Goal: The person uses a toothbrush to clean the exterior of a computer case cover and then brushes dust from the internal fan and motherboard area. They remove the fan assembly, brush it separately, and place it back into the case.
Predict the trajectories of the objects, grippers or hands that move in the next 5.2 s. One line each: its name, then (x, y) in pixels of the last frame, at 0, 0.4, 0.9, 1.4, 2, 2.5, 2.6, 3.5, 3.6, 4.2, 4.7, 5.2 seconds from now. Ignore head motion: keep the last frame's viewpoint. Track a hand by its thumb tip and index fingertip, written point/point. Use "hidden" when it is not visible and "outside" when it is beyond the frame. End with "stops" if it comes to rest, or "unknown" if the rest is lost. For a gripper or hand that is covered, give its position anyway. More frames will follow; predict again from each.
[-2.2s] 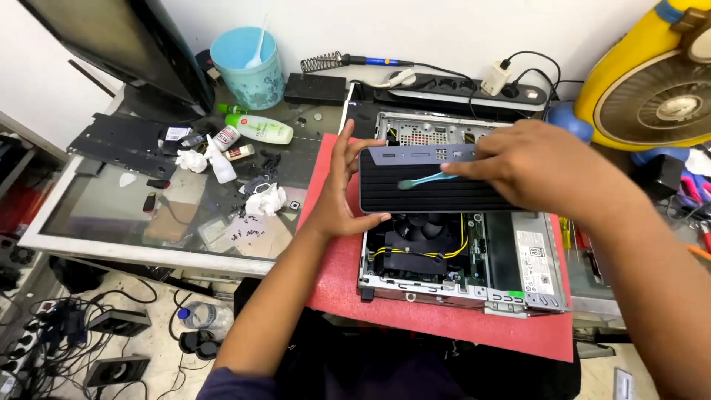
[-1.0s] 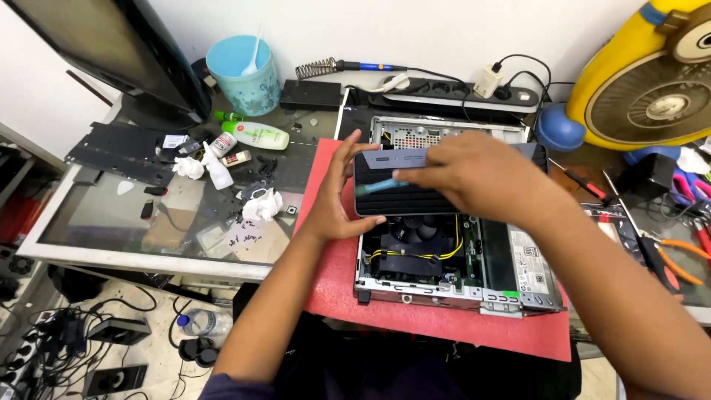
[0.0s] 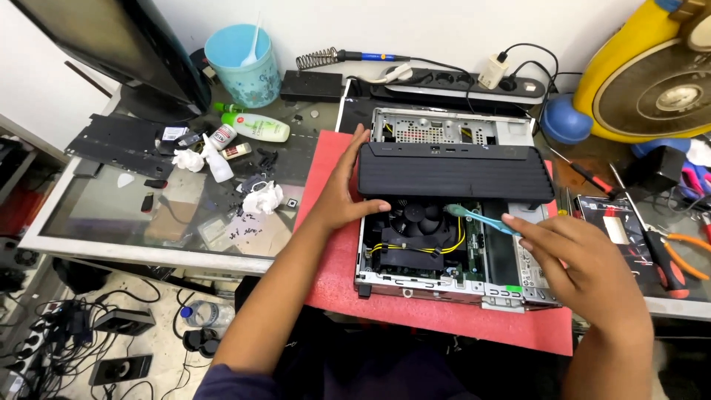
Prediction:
light blue toothbrush: (495, 224) (504, 223) (436, 180) (420, 159) (404, 138) (397, 145) (398, 152) (550, 194) (559, 196) (514, 229) (511, 201) (574, 189)
left hand: (390, 206)/(368, 132) (390, 207)/(376, 137) (388, 207)/(373, 133) (386, 209)/(372, 135) (386, 209)/(372, 134) (387, 210)/(373, 135) (387, 210)/(373, 135) (389, 205)/(347, 119) (387, 203)/(345, 118) (390, 209)/(347, 114) (392, 208)/(353, 114) (392, 207)/(354, 114)
right hand: (529, 245)/(506, 218) (534, 247)/(518, 216) (481, 192)/(446, 170) (474, 164)/(431, 146) (459, 143)/(417, 127) (454, 149)/(408, 133) (450, 156)/(409, 141) (578, 231)/(566, 190) (582, 233)/(577, 197) (536, 269)/(529, 230) (560, 220)/(522, 193) (609, 193)/(587, 180)

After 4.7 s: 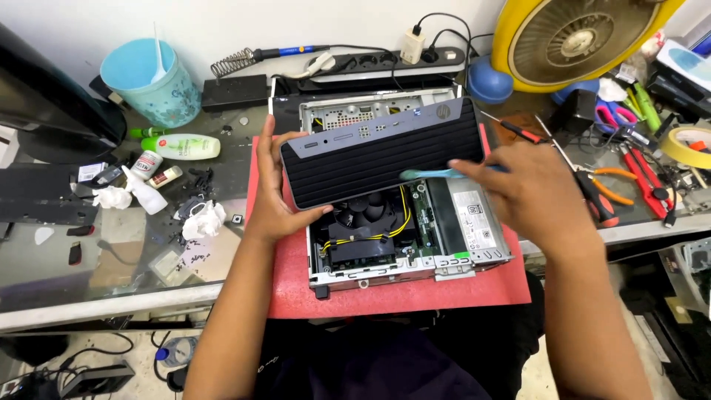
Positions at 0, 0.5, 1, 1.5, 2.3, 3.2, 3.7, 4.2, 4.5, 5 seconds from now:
light blue toothbrush: (447, 173) (500, 149) (510, 146) (465, 146) (465, 144) (482, 133) (481, 136) (470, 153) (469, 158) (481, 135)
left hand: (331, 206)/(267, 119) (331, 204)/(268, 119) (331, 204)/(267, 118) (331, 206)/(265, 120) (329, 205)/(267, 117) (330, 206)/(265, 120) (331, 205)/(265, 120) (330, 206)/(278, 125) (329, 208)/(286, 130) (329, 207)/(291, 136)
right hand: (494, 182)/(453, 164) (532, 147)/(509, 138) (557, 148)/(516, 137) (496, 142)/(466, 134) (490, 143)/(465, 133) (519, 134)/(488, 122) (518, 133)/(485, 126) (510, 154)/(478, 143) (505, 160)/(477, 148) (526, 136)/(487, 124)

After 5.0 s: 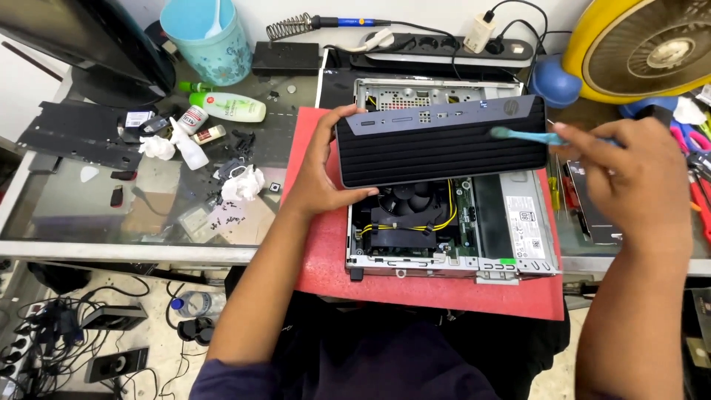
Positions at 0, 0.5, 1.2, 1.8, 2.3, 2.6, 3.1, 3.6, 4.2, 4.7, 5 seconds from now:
light blue toothbrush: (547, 138) (536, 142) (548, 106) outside (686, 269) (645, 243) (631, 218) (588, 149) (501, 132) (457, 136) (462, 125)
black ribbed computer case cover: (441, 141) (441, 142) (443, 147) (611, 167) (608, 173) (576, 182) (559, 170) (549, 135) stops
left hand: (378, 188)/(352, 109) (377, 189)/(352, 110) (367, 176)/(350, 105) (393, 195)/(369, 122) (338, 193)/(323, 154) (356, 173)/(334, 130) (375, 156)/(369, 107) (388, 147)/(393, 123) (362, 140)/(356, 108) (388, 288)/(374, 256) (400, 280)/(385, 262)
right hand: (597, 146)/(558, 127) (584, 155)/(549, 135) (509, 196)/(530, 99) (642, 239)/outside (584, 226)/(668, 246) (556, 222)/(618, 250) (568, 222)/(593, 233) (514, 180)/(549, 176) (481, 168)/(515, 154) (450, 156)/(478, 149) (451, 153)/(477, 147)

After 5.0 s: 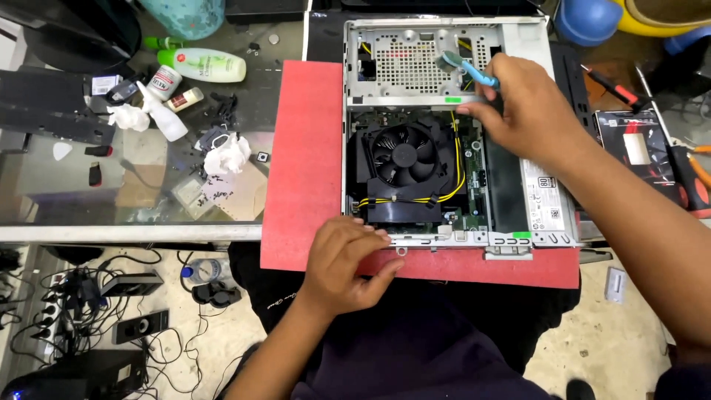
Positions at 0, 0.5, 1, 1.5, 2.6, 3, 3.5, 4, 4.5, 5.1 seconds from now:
light blue toothbrush: (474, 73) (459, 177) (443, 188) (445, 178) (463, 185) (461, 158) (442, 138) (454, 97) (440, 106) (447, 86)
yellow and black power cable: (428, 200) (428, 200) (428, 200) (428, 200) (419, 199) (429, 183) (435, 173) (427, 167) (431, 170) (426, 153)
left hand: (401, 259)/(384, 241) (368, 209)/(359, 170) (409, 250)/(363, 182) (415, 251)/(364, 189) (385, 231)/(366, 189) (374, 200)/(374, 168) (399, 188)/(404, 155) (388, 187)/(389, 148) (420, 189)/(433, 151) (409, 160)/(421, 138)
right hand: (460, 108)/(492, 100) (453, 211)/(473, 189) (434, 232)/(456, 196) (435, 228)/(474, 200) (469, 197)/(466, 190) (471, 173)/(473, 158) (462, 146)/(473, 138) (464, 146)/(482, 130) (455, 139)/(475, 132) (459, 140)/(476, 129)

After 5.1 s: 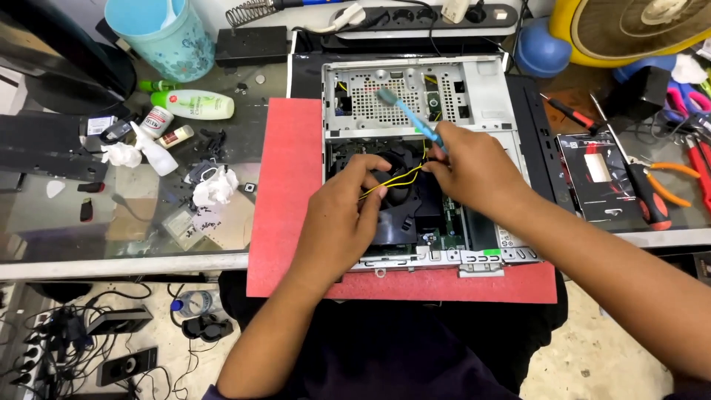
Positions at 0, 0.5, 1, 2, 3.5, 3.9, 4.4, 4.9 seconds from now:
light blue toothbrush: (416, 119) (417, 113) (425, 137) (421, 140) (416, 153) (434, 184) (433, 190) (504, 211)
yellow and black power cable: (401, 180) (397, 166) (397, 187) (374, 153) (386, 175) (399, 194) (374, 156) (378, 149)
left hand: (380, 188)/(388, 168) (375, 178)/(373, 156) (377, 208)/(375, 178) (337, 196)/(329, 167) (358, 233)/(351, 201) (360, 234)/(361, 206) (370, 236)/(352, 190) (387, 233)/(363, 173)
right hand: (431, 167)/(444, 157) (426, 145)/(444, 147) (421, 173)/(437, 166) (422, 170)/(426, 160) (437, 169)/(422, 160) (455, 200)/(442, 197) (450, 203)/(441, 195) (532, 224)/(519, 196)

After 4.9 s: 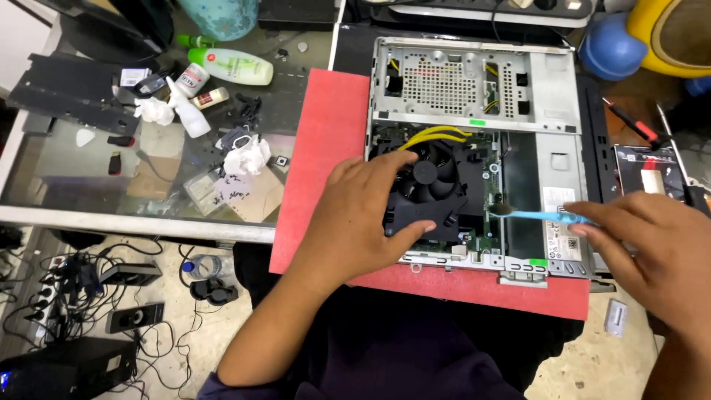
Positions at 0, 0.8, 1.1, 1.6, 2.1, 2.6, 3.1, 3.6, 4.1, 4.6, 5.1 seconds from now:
light blue toothbrush: (552, 217) (569, 246) (557, 238) (555, 227) (575, 190) (562, 157) (560, 179) (536, 192) (614, 199) (475, 183) (472, 173)
yellow and black power cable: (429, 134) (416, 133) (418, 137) (427, 146) (439, 185) (439, 185) (439, 185) (454, 175) (437, 131) (412, 127) (416, 125)
left hand: (432, 225)/(414, 159) (449, 242)/(434, 149) (452, 238)/(439, 150) (449, 242)/(439, 161) (74, 267)/(59, 274) (90, 375)/(85, 365) (155, 229)/(165, 215) (445, 179)/(459, 158) (429, 130)/(445, 103) (389, 142)/(397, 111) (393, 147)/(398, 116)
right hand: (583, 235)/(573, 203) (581, 254)/(591, 232) (573, 244)/(580, 228) (588, 242)/(581, 213) (595, 204)/(585, 174) (587, 162)/(578, 139) (598, 189)/(588, 163) (574, 206)/(562, 188) (606, 200)/(595, 182) (509, 182)/(481, 158) (498, 172)/(474, 148)

